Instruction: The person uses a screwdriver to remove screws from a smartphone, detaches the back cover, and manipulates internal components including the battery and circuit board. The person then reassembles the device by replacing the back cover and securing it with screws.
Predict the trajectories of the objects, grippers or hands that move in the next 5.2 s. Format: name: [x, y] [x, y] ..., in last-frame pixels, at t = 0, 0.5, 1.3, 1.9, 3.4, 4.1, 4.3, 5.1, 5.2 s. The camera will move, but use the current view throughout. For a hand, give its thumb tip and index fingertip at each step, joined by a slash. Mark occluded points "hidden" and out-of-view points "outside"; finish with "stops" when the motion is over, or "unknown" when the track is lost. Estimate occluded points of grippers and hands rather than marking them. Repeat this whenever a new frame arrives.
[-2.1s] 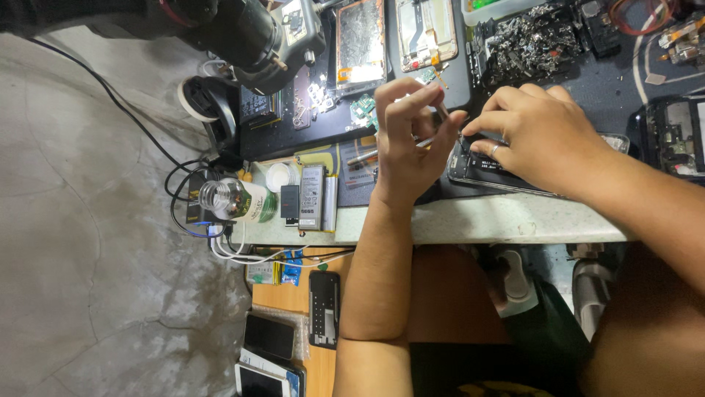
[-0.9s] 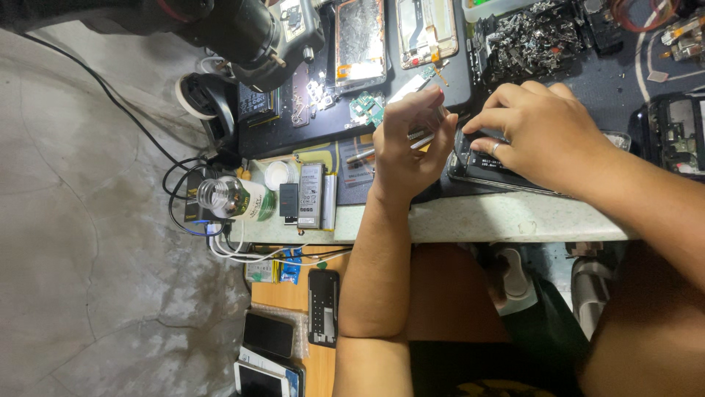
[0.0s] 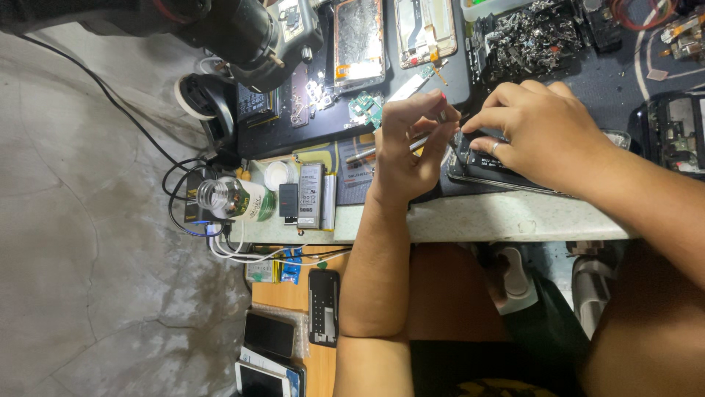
silver precision screwdriver with red cap: [449, 116] [444, 121] [447, 122] [453, 136] [448, 132] [424, 125] [436, 123] [458, 132] [459, 133]
left hand: [452, 123]/[434, 94] [456, 121]/[432, 99] [458, 116]/[437, 91] [449, 113]/[431, 92] [448, 114]/[424, 93] [418, 112]/[387, 97] [430, 112]/[399, 96] [457, 123]/[436, 102] [457, 127]/[440, 103]
right hand: [473, 151]/[469, 133] [474, 152]/[472, 134] [475, 173]/[469, 132] [473, 191]/[458, 135] [471, 188]/[456, 136] [475, 151]/[477, 140] [472, 152]/[474, 141] [488, 169]/[479, 139] [489, 170]/[479, 142]

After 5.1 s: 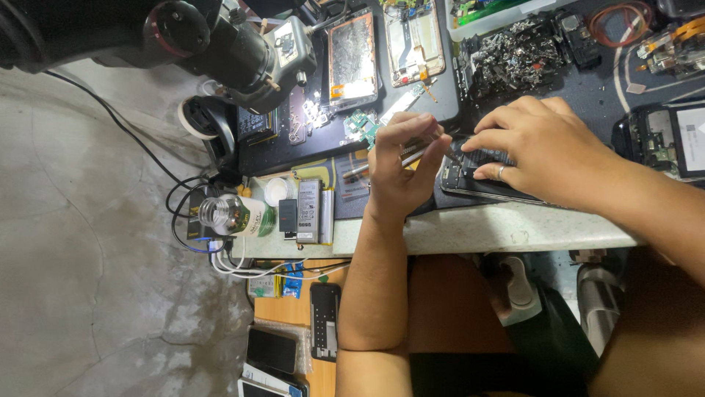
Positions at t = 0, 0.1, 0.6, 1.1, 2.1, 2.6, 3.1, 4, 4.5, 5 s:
silver precision screwdriver with red cap: [446, 146] [448, 146] [444, 153] [430, 150] [436, 147] [428, 147] [430, 146] [437, 145] [440, 148] [433, 153]
left hand: [445, 136]/[424, 118] [446, 140]/[427, 119] [449, 156]/[422, 140] [439, 154]/[406, 139] [444, 152]/[415, 136] [438, 153]/[406, 140] [439, 152]/[407, 137] [442, 149]/[414, 131] [444, 152]/[421, 136] [448, 151]/[411, 134]
right hand: [479, 179]/[469, 151] [480, 180]/[470, 153] [479, 178]/[460, 163] [475, 178]/[462, 162] [478, 178]/[462, 165] [475, 178]/[464, 155] stops

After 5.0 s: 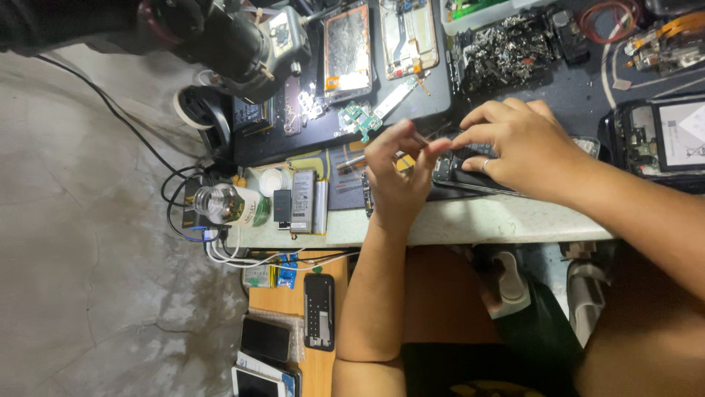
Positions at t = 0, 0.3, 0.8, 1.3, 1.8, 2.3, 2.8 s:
silver precision screwdriver with red cap: [425, 142] [434, 139] [434, 138] [437, 138] [435, 138] [432, 137] [431, 128]
left hand: [440, 141]/[403, 123] [444, 139]/[416, 118] [441, 140]/[414, 119] [446, 141]/[417, 117] [445, 141]/[415, 116] [443, 141]/[414, 114] [439, 136]/[409, 108]

